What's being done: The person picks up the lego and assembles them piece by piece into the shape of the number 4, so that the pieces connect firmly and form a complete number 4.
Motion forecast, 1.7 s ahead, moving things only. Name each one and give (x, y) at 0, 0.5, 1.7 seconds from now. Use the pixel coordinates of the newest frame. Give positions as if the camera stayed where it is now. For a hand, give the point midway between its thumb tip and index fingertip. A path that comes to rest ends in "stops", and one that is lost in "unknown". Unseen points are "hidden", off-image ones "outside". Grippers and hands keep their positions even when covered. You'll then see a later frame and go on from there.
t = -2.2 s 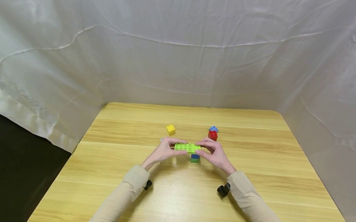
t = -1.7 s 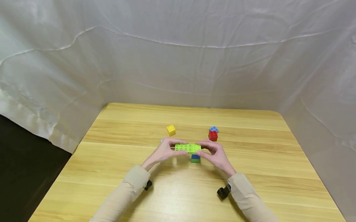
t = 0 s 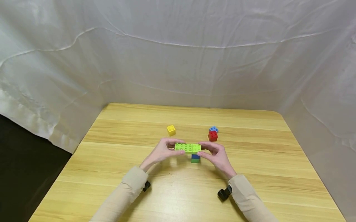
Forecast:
right hand: (200, 149) (209, 143) (213, 137)

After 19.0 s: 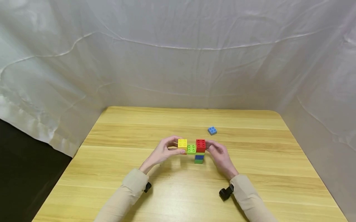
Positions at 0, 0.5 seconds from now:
right hand: (206, 143) (216, 134)

